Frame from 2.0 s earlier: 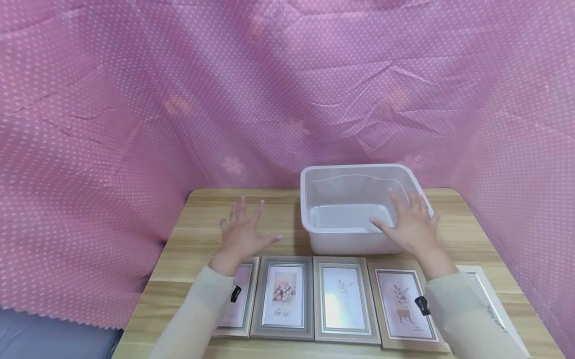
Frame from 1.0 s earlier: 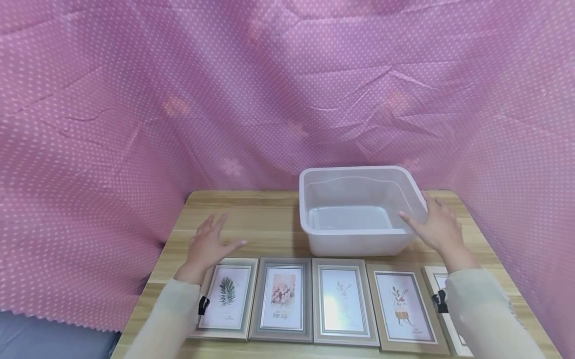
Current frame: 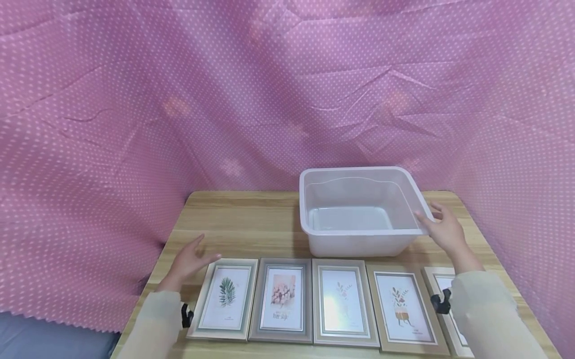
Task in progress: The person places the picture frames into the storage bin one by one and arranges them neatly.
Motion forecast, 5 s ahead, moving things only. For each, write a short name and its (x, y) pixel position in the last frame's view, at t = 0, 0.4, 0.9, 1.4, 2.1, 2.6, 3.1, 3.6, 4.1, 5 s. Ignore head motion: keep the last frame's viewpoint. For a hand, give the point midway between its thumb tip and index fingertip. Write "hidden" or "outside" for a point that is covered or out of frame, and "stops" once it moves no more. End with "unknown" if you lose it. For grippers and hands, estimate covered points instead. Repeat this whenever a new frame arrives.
gold picture frame with green leaf print: (226, 298) (226, 298) (226, 298) (226, 298) (232, 284) (229, 284) (222, 279) (221, 270) (222, 252) (239, 185)
left hand: (207, 243) (208, 250) (209, 255) (212, 259) (212, 259) (210, 256) (204, 247) (201, 233) (194, 220) (201, 177)

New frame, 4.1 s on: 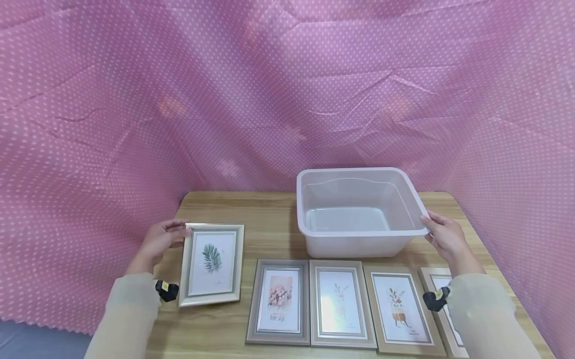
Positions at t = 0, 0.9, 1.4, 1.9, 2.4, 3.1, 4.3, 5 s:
gold picture frame with green leaf print: (211, 264) (226, 197) (240, 170) (260, 152) (296, 149) (325, 175) (318, 201) (309, 206)
left hand: (186, 225) (194, 182) (205, 161) (225, 146) (261, 142) (295, 167) (300, 203) (302, 214)

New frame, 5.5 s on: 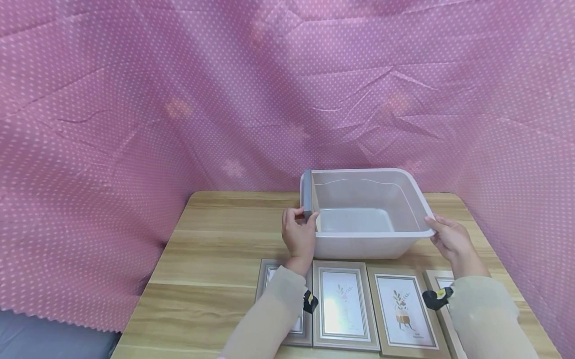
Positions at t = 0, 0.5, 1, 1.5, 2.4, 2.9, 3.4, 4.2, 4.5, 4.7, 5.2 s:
gray picture frame with pink flower print: (300, 322) (300, 322) (300, 322) (300, 322) (300, 322) (300, 322) (300, 322) (300, 322) (300, 322) (300, 322) (284, 294)
left hand: (307, 211) (307, 213) (307, 212) (308, 212) (308, 216) (292, 216) (269, 226) (261, 252) (261, 260) (260, 265) (262, 265)

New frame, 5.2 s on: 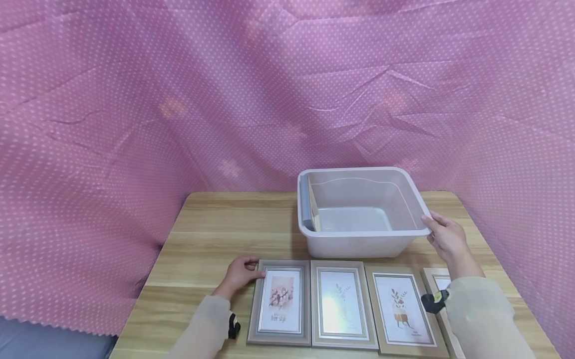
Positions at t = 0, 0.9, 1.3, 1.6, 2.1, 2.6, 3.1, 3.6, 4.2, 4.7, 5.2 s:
gray picture frame with pink flower print: (280, 301) (276, 297) (277, 290) (275, 291) (273, 292) (260, 284) hidden (286, 267) (320, 220) (335, 184) (335, 173)
left hand: (259, 267) (255, 260) (251, 253) (251, 248) (249, 245) (245, 238) (248, 229) (256, 213) (277, 179) (287, 159) (294, 165)

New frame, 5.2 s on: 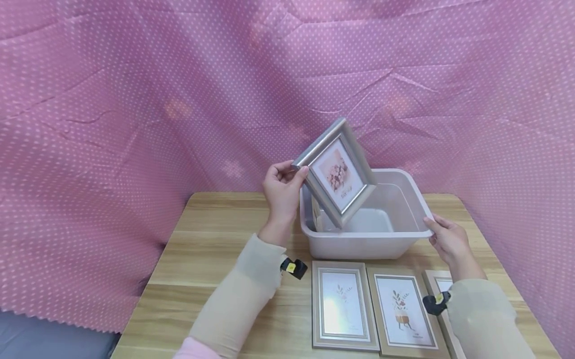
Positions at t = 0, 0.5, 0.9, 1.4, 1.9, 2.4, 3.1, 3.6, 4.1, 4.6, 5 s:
gray picture frame with pink flower print: (336, 174) (339, 186) (340, 197) (333, 202) (328, 201) (324, 200) (321, 205) stops
left hand: (297, 166) (310, 186) (319, 203) (323, 214) (321, 217) (321, 217) (319, 223) (319, 223) (320, 220) (314, 222) (305, 232)

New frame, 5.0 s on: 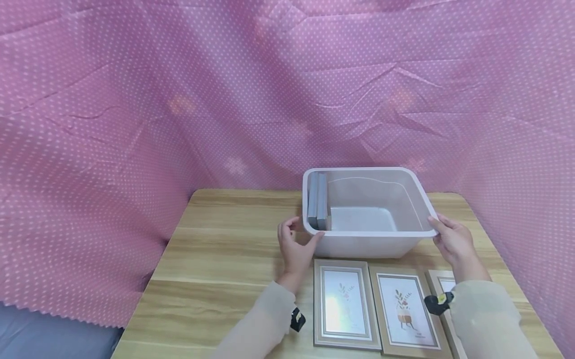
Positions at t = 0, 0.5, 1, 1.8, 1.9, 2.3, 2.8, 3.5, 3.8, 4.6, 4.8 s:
cream picture frame with potted plant print: (345, 303) (345, 303) (345, 303) (345, 303) (345, 303) (344, 298) (342, 298) (343, 297) (343, 295) (353, 258) (361, 230)
left hand: (307, 224) (299, 241) (305, 254) (318, 265) (317, 265) (315, 265) (313, 260) (316, 253) (319, 252) (319, 215) (316, 192)

